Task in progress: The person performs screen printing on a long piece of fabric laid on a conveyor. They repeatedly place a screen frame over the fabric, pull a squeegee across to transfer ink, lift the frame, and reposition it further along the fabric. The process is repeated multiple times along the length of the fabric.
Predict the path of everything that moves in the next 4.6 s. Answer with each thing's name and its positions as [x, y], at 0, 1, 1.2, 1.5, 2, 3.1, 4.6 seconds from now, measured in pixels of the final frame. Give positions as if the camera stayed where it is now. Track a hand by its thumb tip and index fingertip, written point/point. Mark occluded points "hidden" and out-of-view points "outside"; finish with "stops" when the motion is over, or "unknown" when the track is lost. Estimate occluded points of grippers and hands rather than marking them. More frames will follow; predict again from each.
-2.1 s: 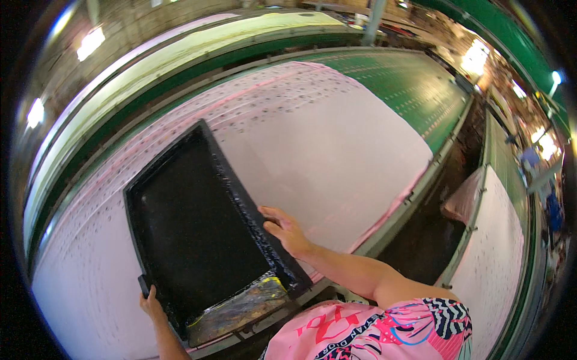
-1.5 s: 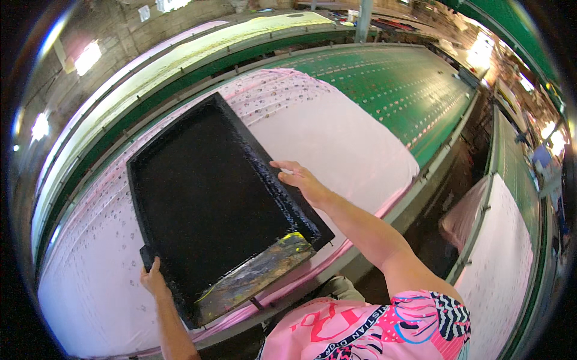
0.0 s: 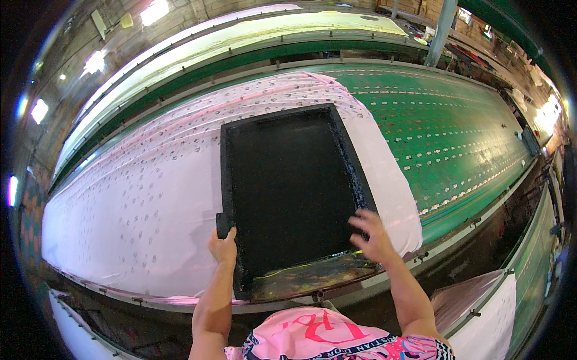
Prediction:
paint-stained wooden squeegee: [314, 275] [314, 275] [311, 270] [300, 225] [285, 152] [291, 137] [312, 277]
left hand: [232, 229]/[226, 229] [226, 220]/[225, 213] [224, 221]/[226, 214] [224, 225]/[225, 217] [221, 232]/[221, 225] [221, 232]/[219, 227] [230, 224]/[220, 224]
right hand: [353, 241]/[352, 224] [320, 278]/[309, 270] [315, 272]/[303, 265] [302, 229]/[292, 223] [286, 155]/[278, 151] [294, 139]/[287, 138] [333, 267]/[331, 251]

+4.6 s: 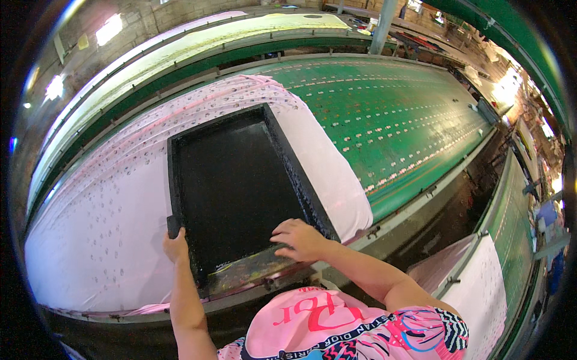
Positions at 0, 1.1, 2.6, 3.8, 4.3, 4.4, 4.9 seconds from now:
black screen printing frame: [239, 193] [245, 189] [375, 144] [426, 126] [436, 118] [440, 116] [458, 114]
paint-stained wooden squeegee: [261, 267] [319, 231] stops
left hand: [181, 229]/[173, 231] [178, 232]/[175, 233] [291, 176]/[287, 182] [385, 151]/[380, 151] [406, 140]/[402, 139] [414, 139]/[411, 138] [447, 132]/[445, 130]
right hand: [279, 254]/[274, 238] [315, 200]/[316, 188] [431, 153]/[422, 146] [459, 132]/[451, 128] [464, 127]/[457, 123] [465, 126]/[459, 122] [474, 122]/[468, 119]

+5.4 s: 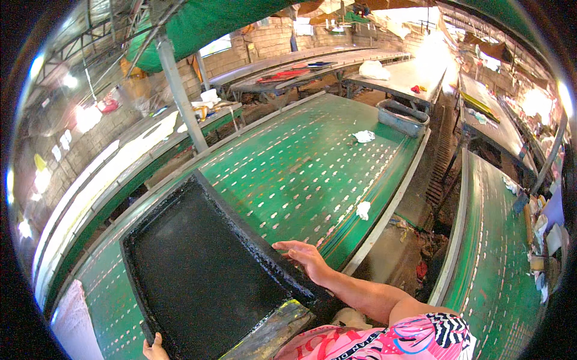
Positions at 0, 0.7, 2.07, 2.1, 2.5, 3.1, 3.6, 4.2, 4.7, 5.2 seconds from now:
black screen printing frame: [203, 274] [296, 197] [374, 116] [374, 115] [388, 101] [408, 92] [400, 93] [372, 85] [345, 80] [320, 82]
left hand: [159, 332]/[154, 329] [228, 269]/[217, 272] [343, 147]/[335, 153] [345, 147]/[336, 153] [368, 122]/[360, 126] [399, 107]/[397, 108] [393, 109]/[391, 109] [370, 102]/[368, 103] [353, 93]/[352, 96] [340, 97]/[340, 100]
right hand: [288, 251]/[277, 244] [361, 170]/[349, 168] [410, 110]/[402, 110] [410, 109]/[402, 109] [415, 94]/[407, 94] [427, 90]/[422, 90] [416, 88]/[411, 88] [385, 77]/[380, 79] [352, 72]/[349, 73] [323, 71]/[320, 72]

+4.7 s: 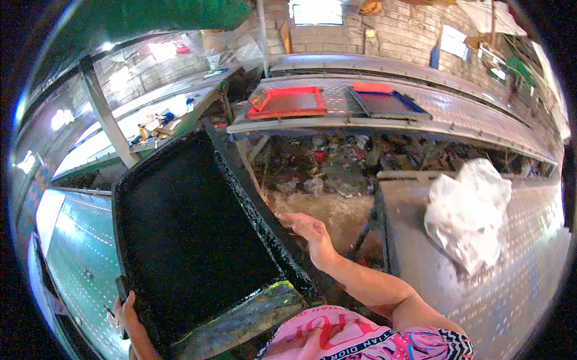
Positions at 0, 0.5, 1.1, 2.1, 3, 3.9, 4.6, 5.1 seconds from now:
black screen printing frame: [198, 243] [186, 192] [194, 136] [196, 100] [216, 79] [233, 66] [217, 66] [205, 70]
left hand: [130, 292]/[129, 292] [130, 270]/[127, 274] [146, 197]/[144, 201] [148, 136]/[146, 141] [197, 91]/[197, 91] [218, 74]/[217, 75] [204, 77]/[201, 77] [198, 81]/[195, 83]
right hand: [292, 224]/[279, 216] [246, 154]/[237, 152] [238, 106]/[232, 109] [231, 80]/[226, 81] [253, 67]/[254, 65] [265, 56]/[264, 56] [246, 53]/[242, 54] [224, 58]/[220, 61]

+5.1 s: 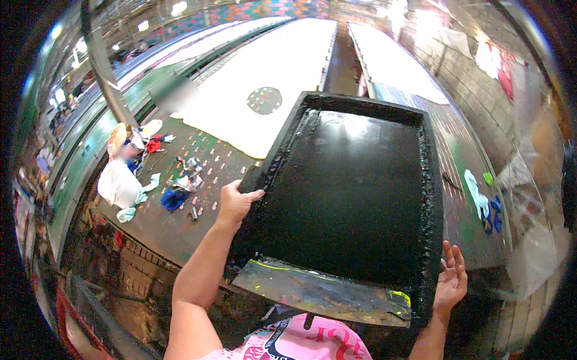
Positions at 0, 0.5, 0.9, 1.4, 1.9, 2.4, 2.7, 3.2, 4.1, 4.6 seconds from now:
black screen printing frame: [347, 202] [270, 164] [229, 145] [223, 120] [234, 127] [234, 132] [238, 131] [239, 129] [245, 129] [240, 131]
paint-stained wooden squeegee: [322, 292] [322, 292] [322, 292] [322, 292] [322, 292] [322, 292] [322, 292] [322, 292] [289, 155] [286, 135]
left hand: [259, 194]/[255, 185] [194, 196]/[189, 190] [155, 201]/[150, 200] [180, 156]/[168, 160] [222, 162]/[213, 165] [228, 163]/[220, 168] [232, 162]/[223, 168] [232, 163]/[223, 170] [231, 165]/[224, 174] [225, 182]/[213, 187]
right hand: [461, 266]/[453, 245] [386, 160]/[372, 150] [320, 109]/[304, 107] [277, 70]/[264, 75] [281, 85]/[271, 90] [282, 88]/[273, 93] [284, 89]/[275, 93] [284, 98]/[277, 95] [295, 117]/[287, 118] [290, 119]/[284, 122]

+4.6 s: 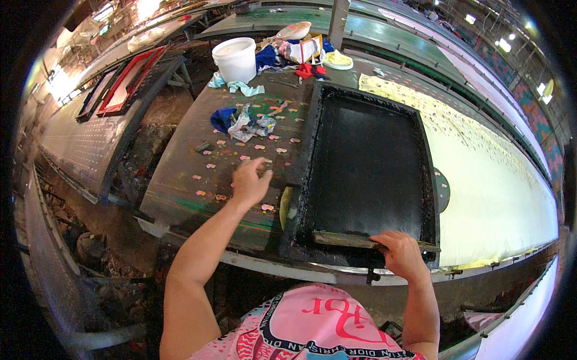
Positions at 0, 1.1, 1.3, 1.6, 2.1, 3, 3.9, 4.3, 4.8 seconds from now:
paint-stained wooden squeegee: [376, 243] [375, 242] [373, 239] [373, 239] [378, 232] [377, 210] [375, 100] [380, 102] [389, 154]
bundle of blue and grey rags: [241, 123] [256, 100] [261, 94] stops
left hand: [270, 172]/[262, 159] [276, 100]/[272, 97] [276, 89]/[271, 87] [287, 97]/[278, 86] [303, 146]/[301, 148] [294, 147]/[292, 144] [285, 151]/[284, 142] [285, 151]/[284, 143] [286, 146]/[286, 140]
right hand: [384, 248]/[375, 239] [386, 266]/[374, 248] [384, 267]/[373, 247] [383, 266]/[372, 247] [387, 248]/[375, 237] [372, 225]/[366, 212] [375, 107]/[367, 100] [382, 109]/[374, 105] [389, 159]/[379, 154]

